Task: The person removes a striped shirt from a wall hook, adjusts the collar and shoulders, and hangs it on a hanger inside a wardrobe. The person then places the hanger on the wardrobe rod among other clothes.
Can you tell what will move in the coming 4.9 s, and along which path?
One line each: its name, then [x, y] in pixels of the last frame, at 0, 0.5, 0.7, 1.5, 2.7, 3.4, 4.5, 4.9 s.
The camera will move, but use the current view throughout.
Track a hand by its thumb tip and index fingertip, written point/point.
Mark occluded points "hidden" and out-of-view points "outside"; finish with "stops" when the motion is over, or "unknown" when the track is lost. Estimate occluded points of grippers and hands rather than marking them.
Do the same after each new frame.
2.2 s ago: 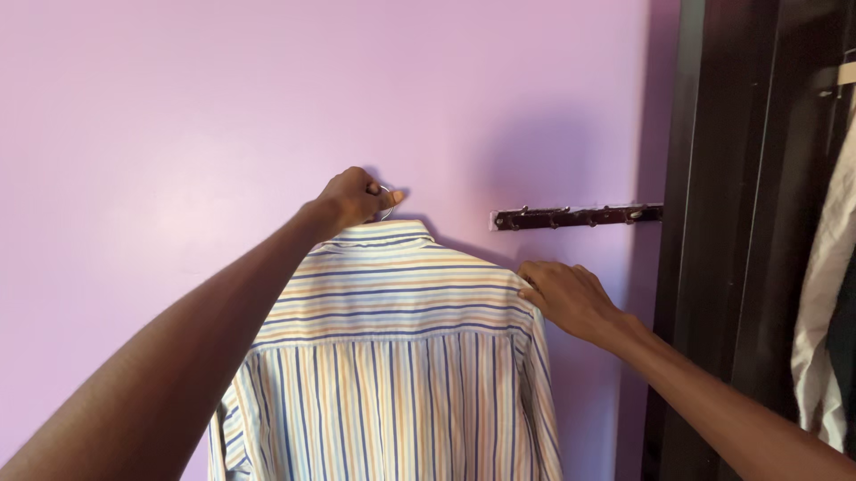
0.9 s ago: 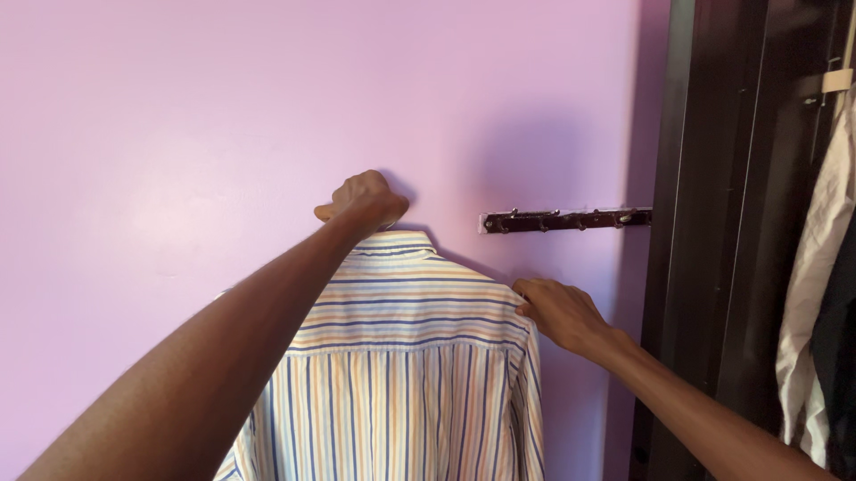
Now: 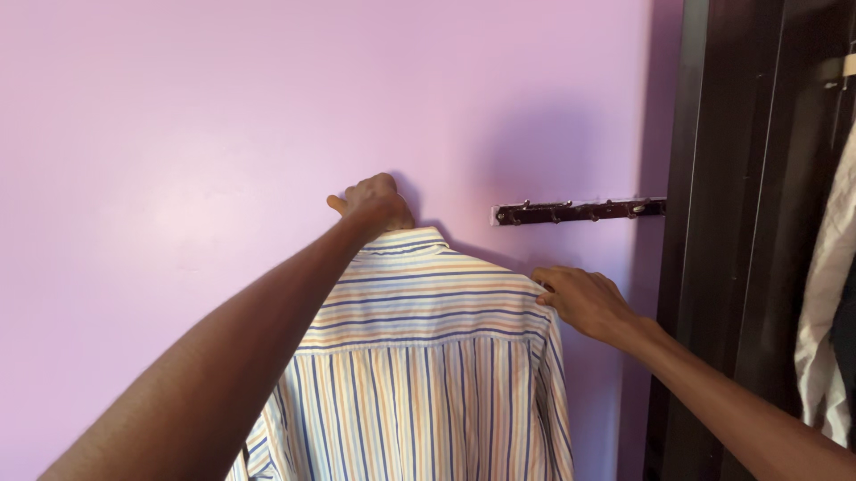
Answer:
striped shirt on a hanger: [408, 363] [408, 360] [413, 362] [409, 365] [496, 333] [529, 348] [461, 330] [401, 332]
left hand: [407, 236]/[393, 202] [412, 230]/[393, 201] [416, 236]/[393, 200] [425, 210]/[392, 211] [487, 134]/[501, 145] [549, 92]/[541, 116] [375, 185]/[363, 204] [298, 151]/[299, 175]
right hand: [537, 301]/[542, 303] [540, 296]/[537, 289] [544, 302]/[538, 296] [522, 309]/[521, 298] [520, 195]/[523, 247] [587, 216]/[588, 201] [564, 193]/[550, 188] [493, 190]/[515, 185]

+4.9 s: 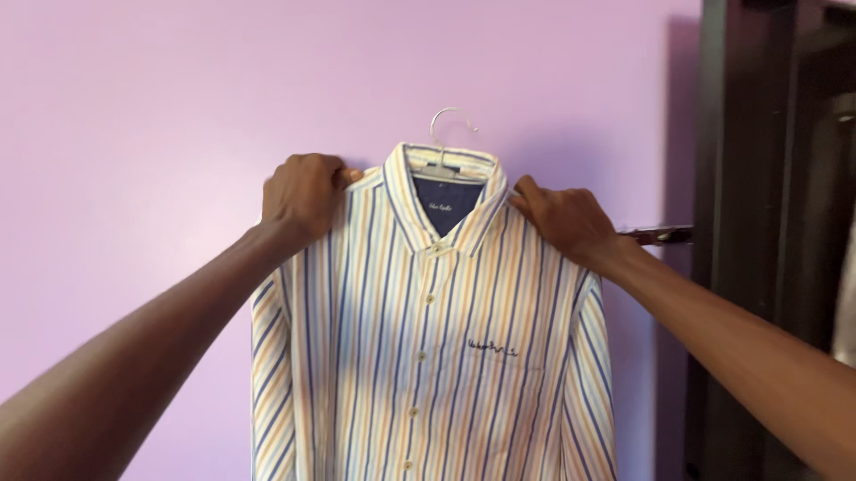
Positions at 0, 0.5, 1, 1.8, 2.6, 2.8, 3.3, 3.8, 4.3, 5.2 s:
striped shirt on a hanger: [428, 327] [424, 349] [418, 395] [409, 382] [408, 343] [408, 341] [410, 337] [408, 331] [414, 319] [410, 329]
left hand: [346, 166]/[345, 188] [340, 208]/[323, 216] [338, 240]/[327, 219] [314, 250]/[302, 232] [323, 242]/[332, 203] [321, 243]/[337, 202] [404, 244]/[451, 195] [386, 209]/[438, 190] [384, 223]/[436, 189] [404, 218]/[430, 192]
right hand: [512, 202]/[531, 197] [499, 217]/[516, 213] [494, 246]/[508, 238] [490, 251]/[498, 243] [483, 247]/[475, 226] [478, 250]/[481, 230] [479, 252]/[481, 237] [477, 257]/[451, 236] [468, 218]/[470, 246] [474, 238]/[460, 249]

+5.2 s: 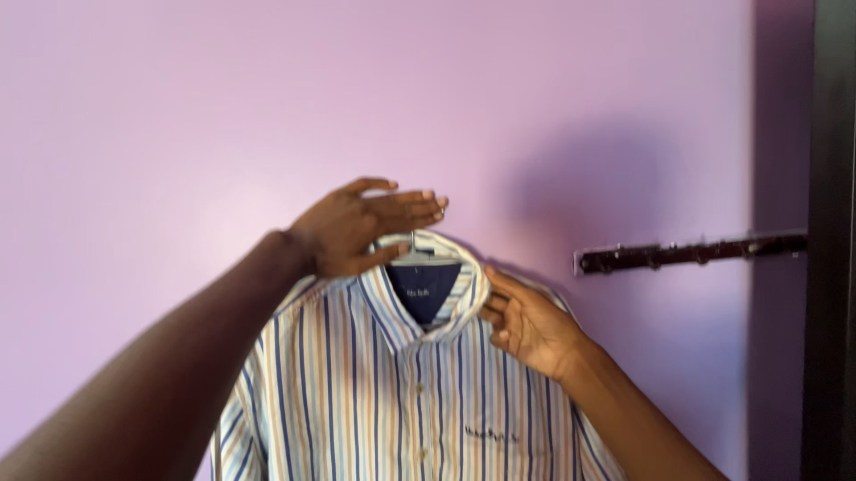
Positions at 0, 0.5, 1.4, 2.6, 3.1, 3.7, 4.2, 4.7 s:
striped shirt on a hanger: [420, 374] [415, 372] [406, 360] [414, 363] [418, 357] [417, 368] [420, 382] [423, 376]
left hand: [409, 248]/[439, 217] [408, 228]/[440, 211] [404, 238]/[439, 212] [408, 232]/[434, 217] [407, 229]/[434, 218] [403, 237]/[436, 218] [393, 241]/[439, 220] [385, 237]/[440, 216]
right hand: [492, 267]/[477, 279] [467, 325]/[473, 332] [400, 288]/[407, 284] [458, 313]/[449, 298] [442, 301]/[449, 284] [489, 272]/[447, 256] [467, 284]/[453, 273] [450, 256]/[455, 240]

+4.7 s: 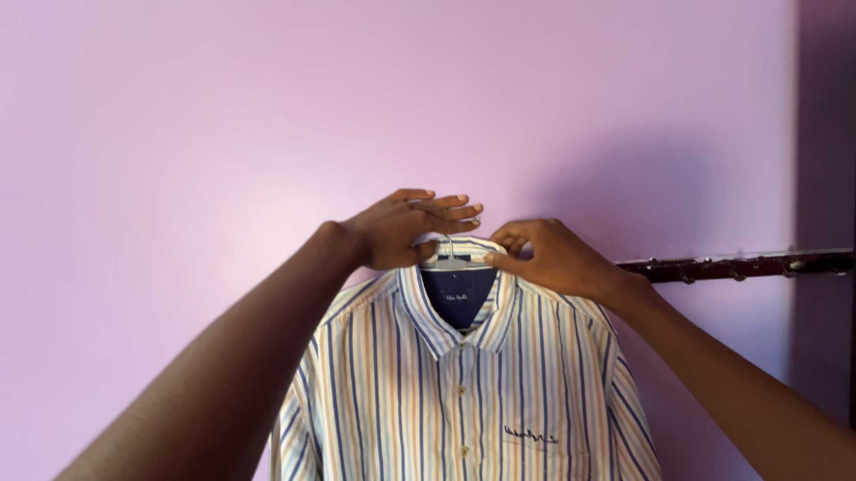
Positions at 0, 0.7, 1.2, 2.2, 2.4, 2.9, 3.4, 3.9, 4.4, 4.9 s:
striped shirt on a hanger: [461, 377] [456, 362] [468, 349] [477, 351] [473, 351] [473, 347] [469, 352] [464, 359] [461, 352] [460, 344]
left hand: [425, 244]/[477, 224] [424, 253]/[475, 229] [378, 239]/[381, 243] [315, 341]/[304, 333] [309, 338]/[298, 342] [311, 323]/[305, 335] [298, 328]/[297, 345] [300, 319]/[305, 334] [336, 293]/[335, 294] [381, 276]/[384, 273]
right hand: [488, 262]/[490, 247] [470, 273]/[479, 241] [479, 266]/[478, 237] [485, 265]/[491, 236] [479, 261]/[497, 229] [484, 262]/[444, 210] [482, 264]/[451, 211] [480, 273]/[450, 215] stops

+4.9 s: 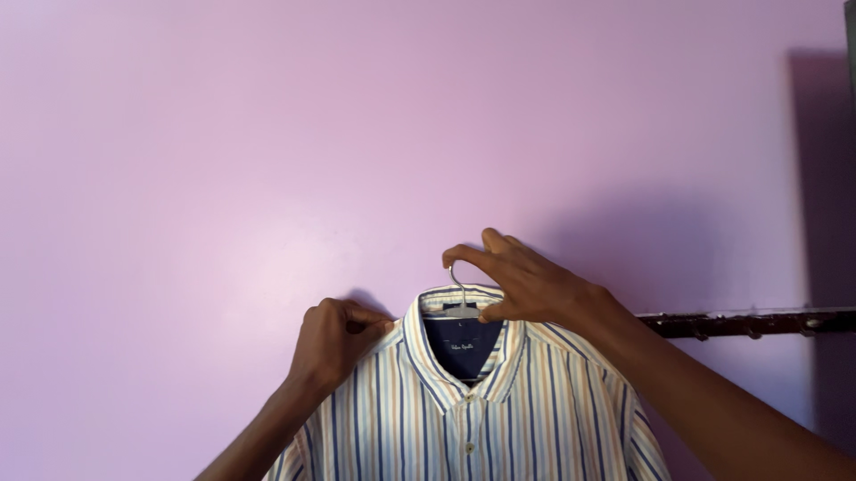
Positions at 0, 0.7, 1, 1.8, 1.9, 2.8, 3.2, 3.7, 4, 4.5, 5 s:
striped shirt on a hanger: [467, 405] [470, 411] [466, 408] [468, 406] [467, 405] [468, 432] [462, 421] [458, 423] [459, 421] [456, 421] [463, 421]
left hand: [386, 329]/[388, 326] [446, 322]/[433, 248] [462, 320]/[460, 217] [463, 334]/[462, 234] [461, 333]/[459, 237] [459, 345]/[461, 248] [454, 346]/[459, 241] [452, 348]/[460, 250] [453, 343]/[457, 256] [448, 343]/[455, 257] [455, 347]/[462, 249]
right hand: [483, 329]/[452, 269] [482, 329]/[448, 265] [476, 325]/[466, 260] [486, 321]/[469, 270] [486, 324]/[468, 264] [502, 320]/[514, 314] [516, 304]/[498, 298] [499, 307]/[491, 297] [500, 347]/[493, 343] [496, 295]/[495, 282] [487, 310]/[494, 293]

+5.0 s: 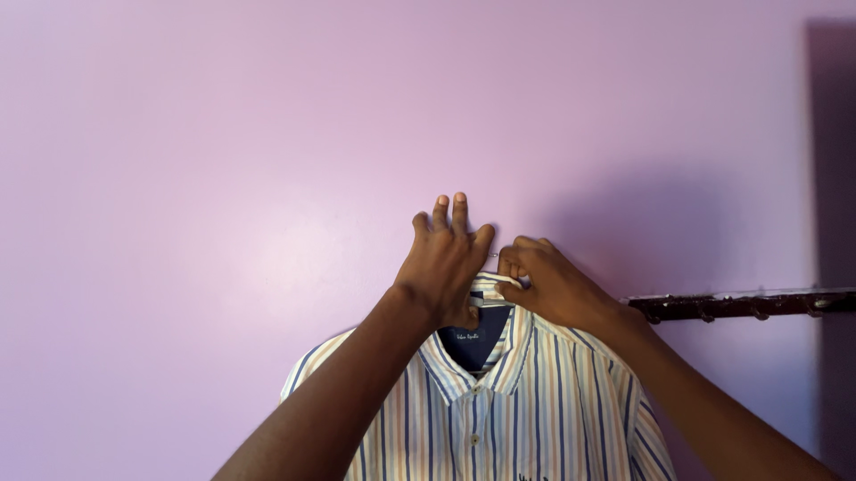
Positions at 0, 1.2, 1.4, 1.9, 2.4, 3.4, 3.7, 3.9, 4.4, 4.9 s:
striped shirt on a hanger: [476, 398] [468, 401] [465, 407] [469, 410] [467, 410] [463, 407] [466, 405] [466, 406] [467, 413] [465, 414]
right hand: [499, 290]/[506, 273] [502, 308]/[497, 292] [494, 292]/[510, 279] [508, 297]/[517, 281] [513, 352]/[506, 333] [510, 367]/[504, 337] [509, 360]/[508, 339] [512, 365]/[507, 342] [496, 347]/[510, 329] [512, 366]/[509, 346]

